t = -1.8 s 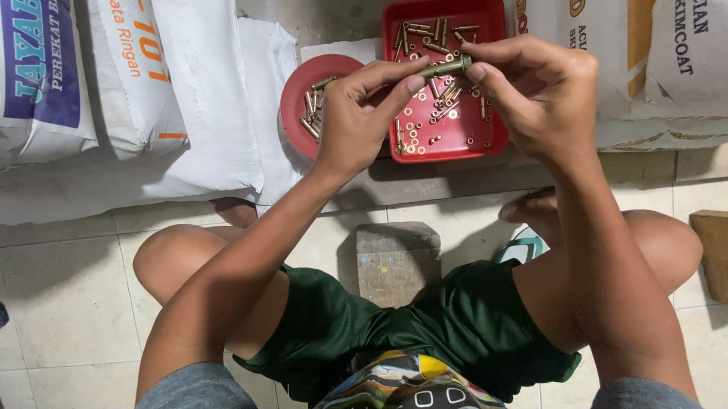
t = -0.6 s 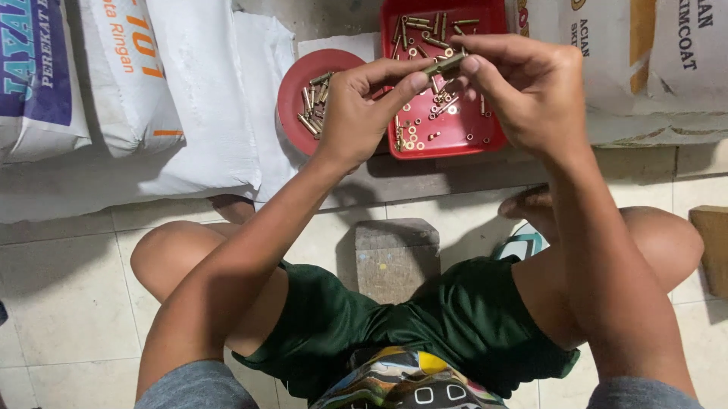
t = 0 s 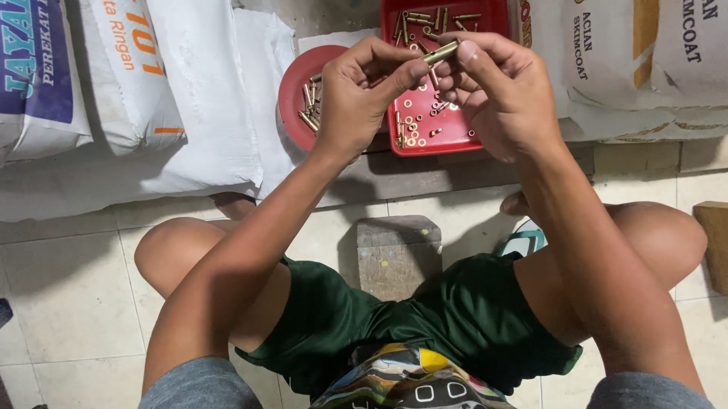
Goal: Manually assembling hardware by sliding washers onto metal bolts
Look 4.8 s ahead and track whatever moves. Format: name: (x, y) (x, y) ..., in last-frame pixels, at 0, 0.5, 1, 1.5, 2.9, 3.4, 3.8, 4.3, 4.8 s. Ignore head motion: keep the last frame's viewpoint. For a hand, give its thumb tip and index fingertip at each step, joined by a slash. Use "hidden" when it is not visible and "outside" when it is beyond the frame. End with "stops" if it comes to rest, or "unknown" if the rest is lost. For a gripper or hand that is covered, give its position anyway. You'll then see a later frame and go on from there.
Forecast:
brass sleeve anchor bolt: (440, 52) (434, 61) (424, 56) (402, 77) (409, 69) (413, 70) (417, 72) (426, 73) (428, 73)
flat brass washer: (454, 48) (445, 46) (437, 44) (412, 67) (419, 59) (422, 60) (428, 63) (442, 66) (444, 68)
left hand: (420, 73)/(417, 62) (423, 86)/(426, 65) (412, 81)/(416, 58) (389, 99)/(394, 78) (394, 92)/(398, 74) (397, 92)/(403, 76) (401, 92)/(407, 72) (406, 90)/(414, 72) (408, 91)/(414, 70)
right hand: (465, 52)/(446, 41) (449, 58)/(447, 35) (477, 20)/(457, 18) (411, 134)/(412, 124) (423, 120)/(423, 109) (424, 120)/(427, 110) (437, 79)/(431, 67) (459, 75)/(456, 49) (457, 74)/(462, 56)

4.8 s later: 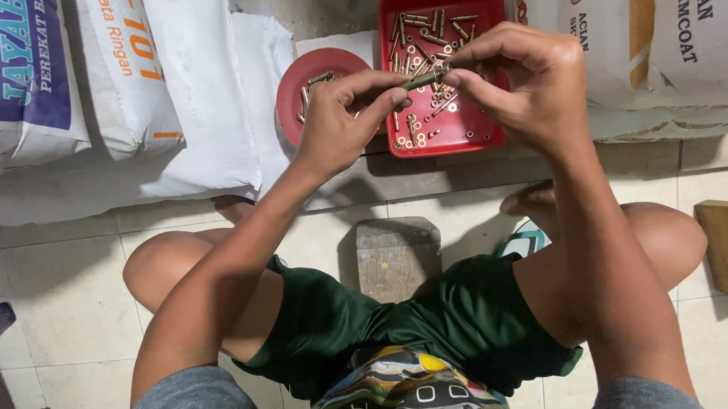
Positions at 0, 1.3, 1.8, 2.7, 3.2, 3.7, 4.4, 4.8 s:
brass sleeve anchor bolt: (422, 80) (428, 83) (429, 85) (429, 87) (423, 83) (413, 76) (346, 91) hidden
left hand: (402, 97)/(408, 76) (406, 103)/(413, 82) (406, 102)/(414, 83) (409, 100)/(416, 85) (397, 86)/(413, 83) (390, 87)/(403, 78) (331, 98)/(327, 85) (326, 92)/(321, 59)
right hand: (452, 80)/(456, 62) (460, 77)/(461, 65) (474, 56)/(465, 62) (463, 56)/(468, 79) (454, 86)/(454, 65) (442, 83)/(445, 64) (366, 97)/(363, 70) (415, 61)/(419, 36)

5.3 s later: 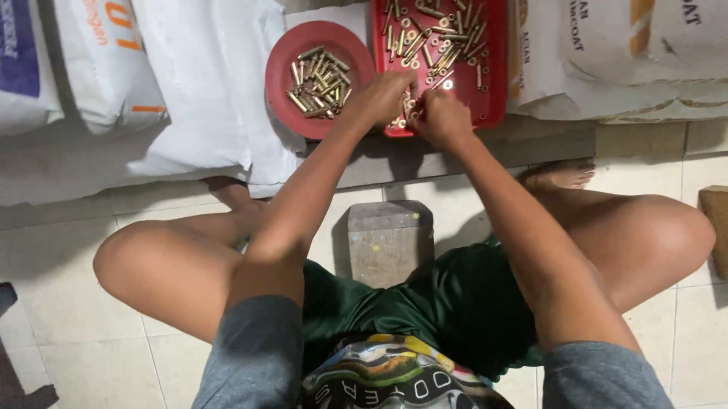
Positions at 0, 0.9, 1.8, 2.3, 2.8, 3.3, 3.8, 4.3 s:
brass anchor sleeve: hidden hidden hidden (415, 62) (361, 106) (358, 46) (375, 43) (379, 40)
threaded brass bolt: hidden hidden hidden hidden hidden (424, 3) (424, 19) (425, 1)
left hand: (389, 95)/(407, 89) (414, 110)/(417, 103) (410, 91)/(412, 86) (419, 68)/(421, 71) (373, 114)/(371, 110) (365, 61)/(366, 55) (376, 55)/(381, 35) (378, 54)/(381, 37)
right hand: (414, 118)/(428, 109) (449, 87)/(446, 79) (451, 79)/(452, 75) (426, 70)/(432, 67) (421, 74)/(423, 64) (425, 25)/outside (433, 17)/outside (436, 1)/outside

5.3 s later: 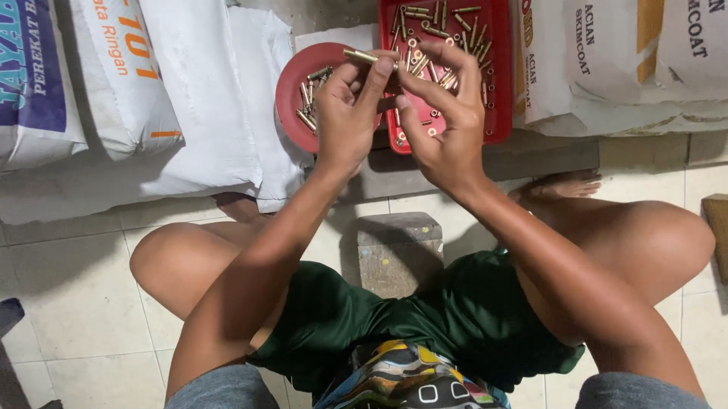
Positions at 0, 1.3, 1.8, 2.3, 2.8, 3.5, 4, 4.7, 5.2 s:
brass anchor sleeve: (363, 57) (371, 121) (389, 142) (373, 101) (387, 92) (391, 91) (388, 84) (391, 120) (390, 97)
threaded brass bolt: (383, 62) (382, 118) (398, 139) (384, 95) (394, 87) (397, 85) (393, 77) (404, 118) (402, 92)
flat brass washer: hidden hidden hidden (405, 88) (402, 82) (399, 80) (395, 73) (403, 118) (405, 92)
left hand: (385, 66)/(396, 55) (367, 130)/(366, 122) (386, 150)/(387, 143) (377, 110)/(379, 100) (385, 105)/(388, 90) (386, 104)/(391, 91) (390, 100)/(391, 85) (382, 129)/(386, 117) (381, 108)/(384, 93)
right hand: (403, 102)/(395, 75) (439, 136)/(439, 131) (426, 139)/(427, 130) (412, 89)/(412, 81) (411, 84)/(409, 75) (403, 77)/(404, 70) (433, 55)/(422, 48) (441, 113)/(445, 108) (421, 66)/(412, 46)

